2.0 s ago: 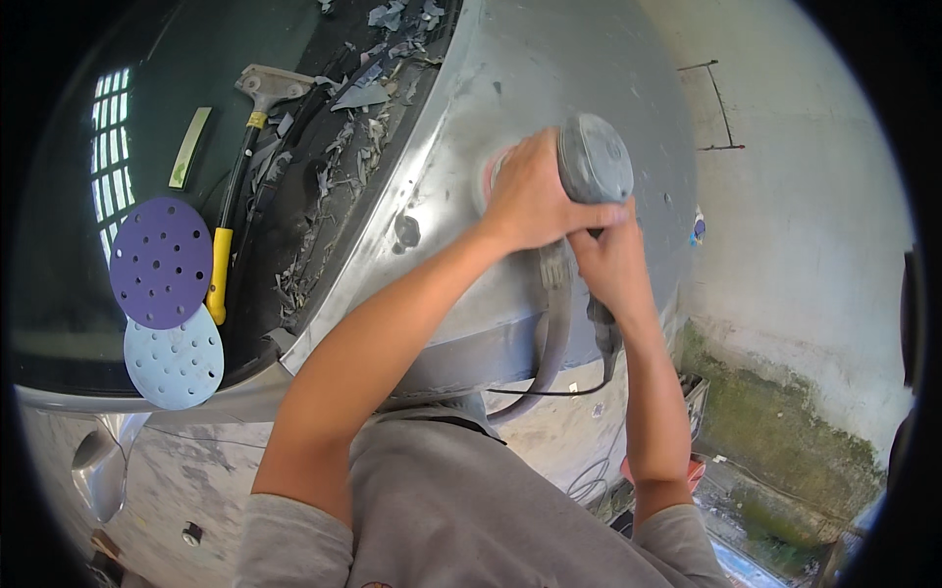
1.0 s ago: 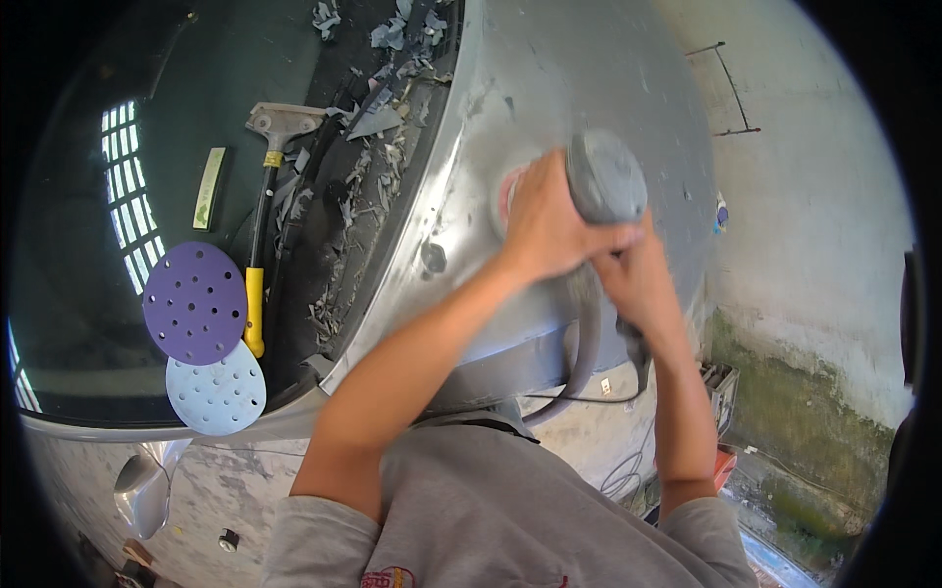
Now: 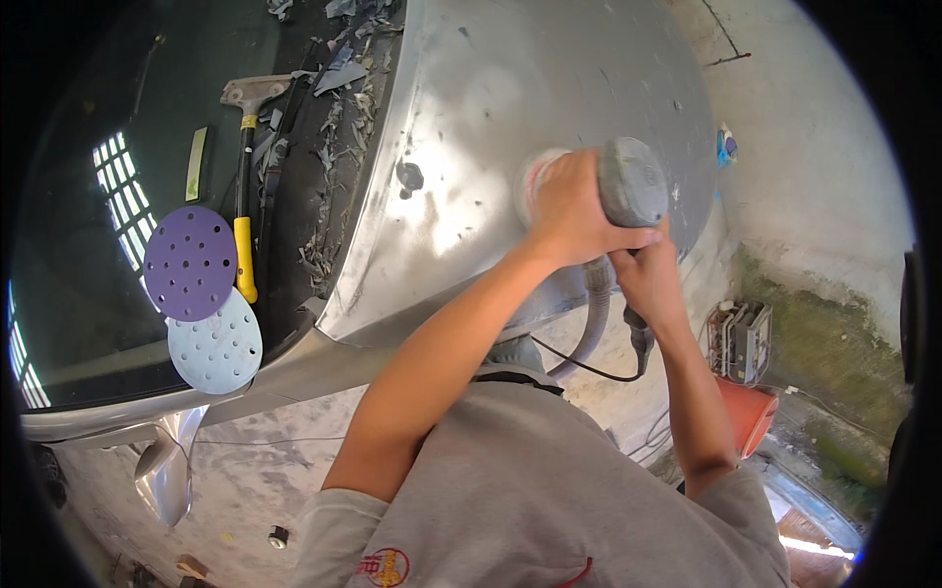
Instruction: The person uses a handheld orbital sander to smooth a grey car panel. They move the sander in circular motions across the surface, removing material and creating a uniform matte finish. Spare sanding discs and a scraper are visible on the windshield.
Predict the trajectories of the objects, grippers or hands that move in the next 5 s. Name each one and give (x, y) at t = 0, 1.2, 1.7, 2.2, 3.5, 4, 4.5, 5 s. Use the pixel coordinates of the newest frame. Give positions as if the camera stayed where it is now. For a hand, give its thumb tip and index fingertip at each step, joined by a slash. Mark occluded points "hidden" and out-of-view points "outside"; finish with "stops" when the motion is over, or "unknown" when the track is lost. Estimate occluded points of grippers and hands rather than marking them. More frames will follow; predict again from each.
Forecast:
grey orbital sander: (618, 188) (564, 248) (608, 245) (607, 244) (572, 133) (539, 111) (528, 101) (561, 124)
left hand: (643, 242)/(605, 161) (612, 297)/(564, 213) (644, 292)/(596, 204) (642, 297)/(600, 208) (615, 184)/(551, 113) (589, 154)/(526, 99) (582, 150)/(519, 89) (603, 165)/(547, 105)
right hand: (608, 241)/(623, 207) (580, 304)/(599, 261) (609, 297)/(623, 250) (620, 294)/(617, 256) (575, 194)/(587, 177) (548, 178)/(577, 149) (538, 173)/(565, 147) (563, 187)/(589, 162)

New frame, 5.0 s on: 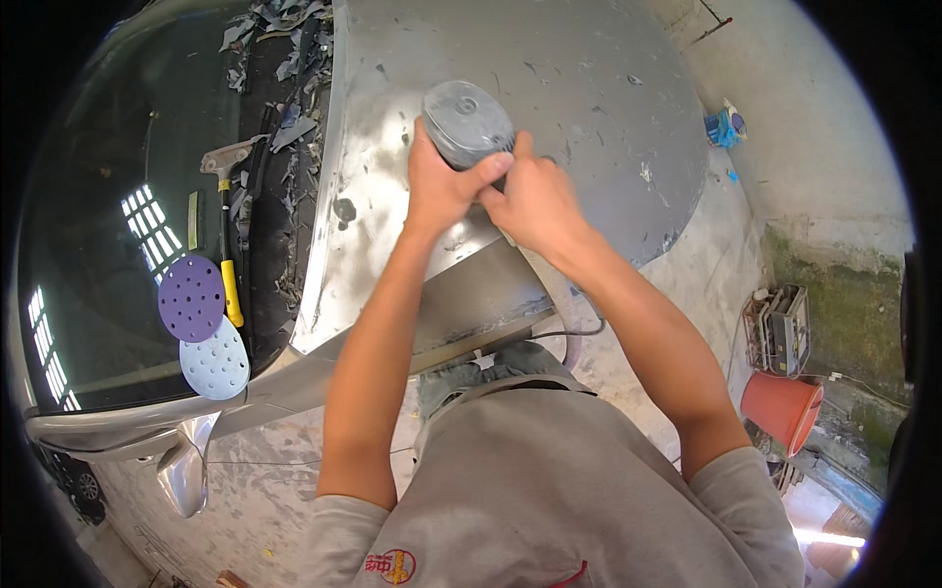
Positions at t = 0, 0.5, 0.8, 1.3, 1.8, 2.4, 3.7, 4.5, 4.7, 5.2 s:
grey orbital sander: (467, 129) (511, 216) (530, 210) (552, 222) (527, 205) (541, 224) (475, 224) (403, 318) (481, 271) (460, 285)
left hand: (507, 159)/(455, 115) (547, 255)/(491, 182) (567, 248)/(495, 175) (583, 254)/(513, 177) (568, 260)/(499, 182) (565, 252)/(499, 183) (520, 255)/(442, 194) (456, 346)/(383, 289) (524, 314)/(431, 246) (507, 327)/(432, 253)
right hand: (484, 190)/(513, 159) (534, 308)/(559, 260) (559, 294)/(580, 251) (570, 297)/(594, 266) (564, 303)/(588, 269) (560, 299)/(589, 264) (519, 299)/(541, 258) (481, 364)/(485, 323) (524, 341)/(538, 301) (512, 351)/(529, 313)

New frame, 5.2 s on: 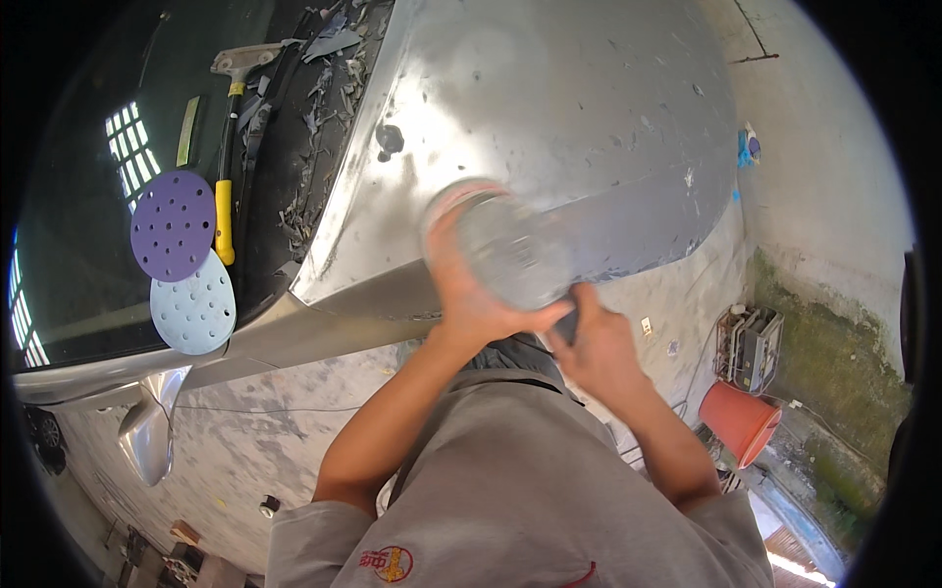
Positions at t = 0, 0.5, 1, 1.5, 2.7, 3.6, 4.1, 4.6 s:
grey orbital sander: (506, 250) (586, 196) (651, 176) (594, 213) (640, 207) (623, 238) (651, 238) (674, 223)
left hand: (554, 305)/(486, 209) (617, 253)/(564, 165) (686, 221)/(635, 148) (642, 248)/(571, 177) (658, 274)/(605, 181) (683, 282)/(618, 187) (700, 278)/(657, 189) (714, 256)/(669, 177)
right hand: (546, 329)/(571, 293) (582, 291)/(619, 238) (667, 249)/(675, 210) (638, 285)/(632, 237) (659, 263)/(665, 206) (660, 299)/(632, 229) (674, 287)/(662, 222) (684, 273)/(679, 235)

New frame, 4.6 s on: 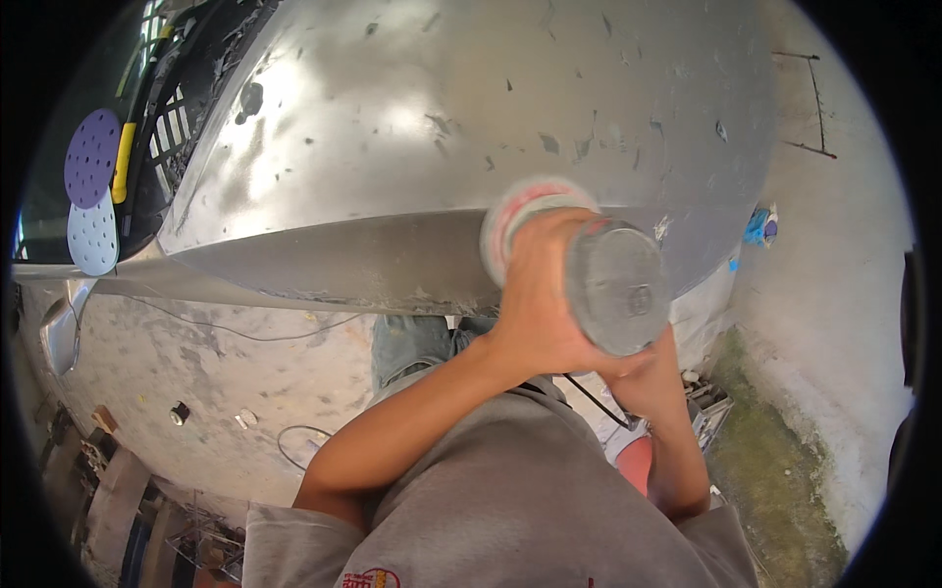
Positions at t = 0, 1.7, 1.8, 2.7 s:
grey orbital sander: (601, 279) (705, 229) (706, 229) (674, 138)
left hand: (640, 344)/(609, 217) (710, 298)/(711, 188) (708, 294)/(707, 184) (689, 221)/(676, 135)
right hand: (594, 346)/(607, 296) (654, 289)/(665, 259) (652, 288)/(663, 257) (638, 208)/(659, 171)

